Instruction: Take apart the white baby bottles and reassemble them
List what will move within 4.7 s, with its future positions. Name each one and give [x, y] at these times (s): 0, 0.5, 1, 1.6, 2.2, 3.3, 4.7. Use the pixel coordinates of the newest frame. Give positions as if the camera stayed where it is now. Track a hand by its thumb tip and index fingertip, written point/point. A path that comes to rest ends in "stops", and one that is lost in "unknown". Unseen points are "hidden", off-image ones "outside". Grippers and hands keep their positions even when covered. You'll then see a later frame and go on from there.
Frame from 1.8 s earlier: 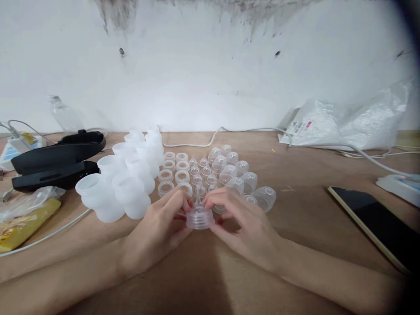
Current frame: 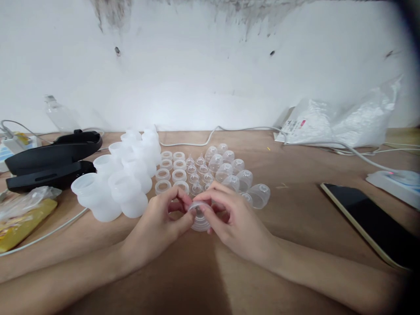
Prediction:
clear collar ring with nipple: [200, 216] [198, 213] [198, 216] [196, 208] [192, 207] [214, 214] [219, 202]
white baby bottle body: [128, 193] [128, 193] [128, 193] [128, 193] [128, 193] [177, 221] [178, 212]
left hand: [198, 209]/[191, 210] [195, 212]/[189, 212] [195, 209]/[193, 213] [189, 211]/[188, 207] [182, 207]/[188, 207] [183, 234]/[178, 194] [173, 223]/[175, 200]
right hand: [200, 204]/[192, 207] [203, 206]/[187, 205] [202, 207]/[190, 205] [204, 210]/[188, 197] [192, 209]/[191, 187] [215, 223]/[208, 200] [217, 214]/[212, 188]

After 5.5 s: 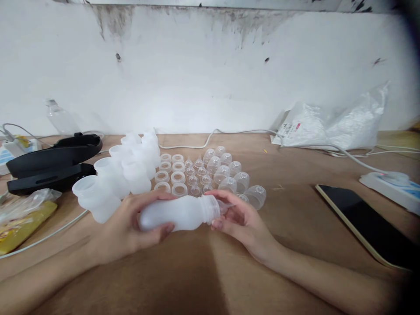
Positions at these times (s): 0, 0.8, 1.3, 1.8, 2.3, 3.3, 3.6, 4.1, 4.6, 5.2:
clear collar ring with nipple: [213, 208] [220, 206] [220, 203] [219, 201] [220, 202] [221, 202] [211, 186] [198, 186] [193, 179] [204, 171]
white baby bottle body: [172, 214] [179, 205] [181, 202] [182, 199] [182, 201] [181, 206] [172, 196] [163, 196] [160, 193] [168, 187]
clear dome bottle cap: [256, 196] [256, 196] [256, 196] [256, 196] [256, 196] [256, 196] [256, 196] [274, 177] [227, 164] [218, 168]
left hand: [174, 220]/[177, 203] [174, 229]/[168, 176] [172, 222]/[167, 174] [169, 222]/[167, 180] [164, 210]/[165, 171] [166, 226]/[174, 193] [161, 213]/[161, 186] [151, 202]/[154, 185] [151, 197]/[153, 184] [163, 188]/[162, 180]
right hand: [210, 220]/[206, 196] [214, 216]/[212, 194] [212, 211]/[212, 191] [212, 208]/[210, 189] [212, 212]/[212, 192] [208, 220]/[210, 195] [238, 199]/[237, 164] [273, 180]/[274, 168] [233, 172]/[227, 154] [220, 182]/[207, 156]

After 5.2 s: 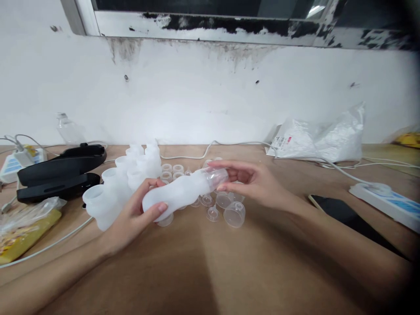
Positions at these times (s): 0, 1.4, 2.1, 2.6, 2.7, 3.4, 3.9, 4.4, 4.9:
clear collar ring with nipple: [203, 181] [262, 146] [255, 146] stops
white baby bottle body: [171, 196] [253, 160] [248, 160] stops
clear dome bottle cap: [216, 179] [266, 142] [258, 142] stops
translucent collar ring: [165, 220] [165, 220] [165, 220] [165, 220] [165, 220] [165, 220] [165, 220] [166, 215] [179, 226]
clear silicone nipple: [213, 214] [213, 214] [213, 214] [213, 214] [213, 214] [213, 214] [213, 214] [212, 213] [196, 229]
left hand: [167, 197]/[165, 190] [189, 267]/[201, 252] [193, 289]/[204, 287] [197, 299]/[209, 254] [192, 307]/[203, 231] [185, 296]/[195, 230] [183, 300]/[196, 233] [170, 227]/[171, 209] [175, 236]/[189, 224]
right hand: [218, 191]/[206, 168] [257, 145]/[258, 135] [249, 147]/[255, 133] [249, 143]/[258, 111] [226, 204]/[217, 161] [208, 290]/[193, 235] [209, 291]/[193, 236] [216, 214]/[217, 213] [203, 232]/[192, 230]

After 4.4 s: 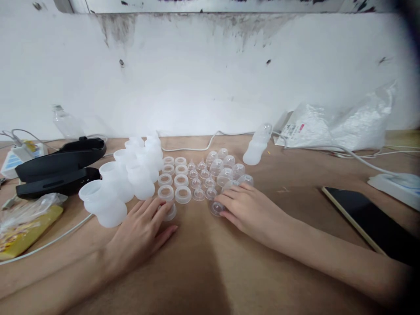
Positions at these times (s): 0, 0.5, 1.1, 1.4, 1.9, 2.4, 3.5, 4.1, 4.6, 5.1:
translucent collar ring: [167, 211] [182, 223] [190, 205] [192, 208] [194, 210] [198, 211] [196, 221] [192, 222] stops
clear silicone nipple: [217, 208] [200, 225] [206, 200] [196, 207] [195, 209] [198, 211] [196, 219] [191, 214] stops
left hand: [172, 223]/[174, 205] [178, 233]/[193, 220] [193, 217]/[189, 201] [195, 221]/[191, 205] [195, 224]/[193, 206] [200, 227]/[196, 207] [197, 213]/[191, 217] [183, 229]/[180, 227] [185, 225]/[181, 222] [185, 223]/[183, 225]
right hand: [221, 209]/[222, 208] [207, 228]/[195, 226] [210, 208]/[205, 193] [210, 211]/[194, 190] [202, 205]/[196, 195] [197, 209]/[191, 201] [195, 214]/[192, 211] [200, 221]/[199, 218] [198, 222]/[197, 216] [198, 220]/[194, 213]

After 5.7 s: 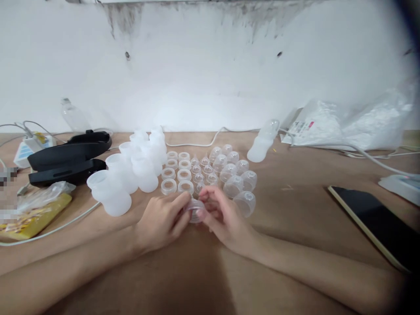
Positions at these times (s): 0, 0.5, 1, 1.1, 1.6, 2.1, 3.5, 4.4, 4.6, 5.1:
translucent collar ring: [195, 211] [194, 203] [198, 207] [201, 201] [208, 193] [207, 197] [209, 202] [210, 204] stops
clear silicone nipple: [196, 207] [201, 195] [206, 202] [209, 196] [216, 191] [217, 194] [220, 202] [221, 205] stops
white baby bottle body: [110, 193] [110, 193] [103, 196] [120, 205] [176, 201] [176, 207] [177, 201] [179, 203] [179, 202] hidden
left hand: [186, 208]/[184, 215] [107, 198]/[84, 167] [117, 210]/[112, 195] [130, 217]/[127, 198] [173, 213]/[175, 197] [176, 217]/[179, 200] [171, 211]/[171, 178] [169, 219]/[176, 192] [169, 206]/[173, 182] unknown
right hand: [197, 210]/[198, 200] [197, 213]/[192, 195] [202, 217]/[203, 199] [203, 211]/[204, 197] [211, 200]/[210, 185] [208, 210]/[208, 181] [207, 213]/[208, 193] [204, 215]/[206, 194] [206, 214]/[207, 193] [205, 214]/[205, 199]

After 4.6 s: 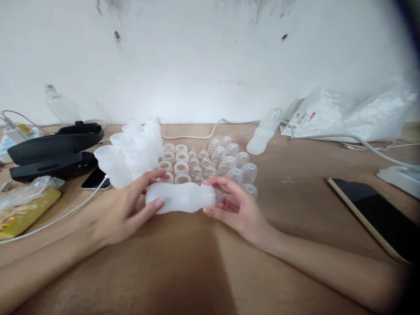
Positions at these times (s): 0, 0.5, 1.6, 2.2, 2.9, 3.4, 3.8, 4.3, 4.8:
translucent collar ring: [208, 197] [208, 200] [200, 183] [191, 172] [200, 182] [202, 187] [204, 193] [206, 195] [316, 102]
clear silicone nipple: [220, 198] [221, 200] [213, 181] [202, 169] [212, 181] [214, 184] [216, 190] [219, 193] [340, 88]
white baby bottle body: [175, 197] hidden [168, 189] [162, 183] [169, 190] [169, 196] [170, 201] [172, 204] [280, 123]
clear dome bottle cap: [250, 192] [250, 192] [245, 198] [230, 164] [220, 179] [216, 184] [218, 190] [221, 193] [353, 82]
right hand: [204, 209]/[205, 186] [203, 209]/[203, 193] [247, 198]/[250, 191] [236, 172]/[223, 155] [220, 192]/[212, 168] [215, 196]/[204, 170] [214, 205]/[202, 178] [214, 210]/[204, 182] [319, 102]/[329, 93]

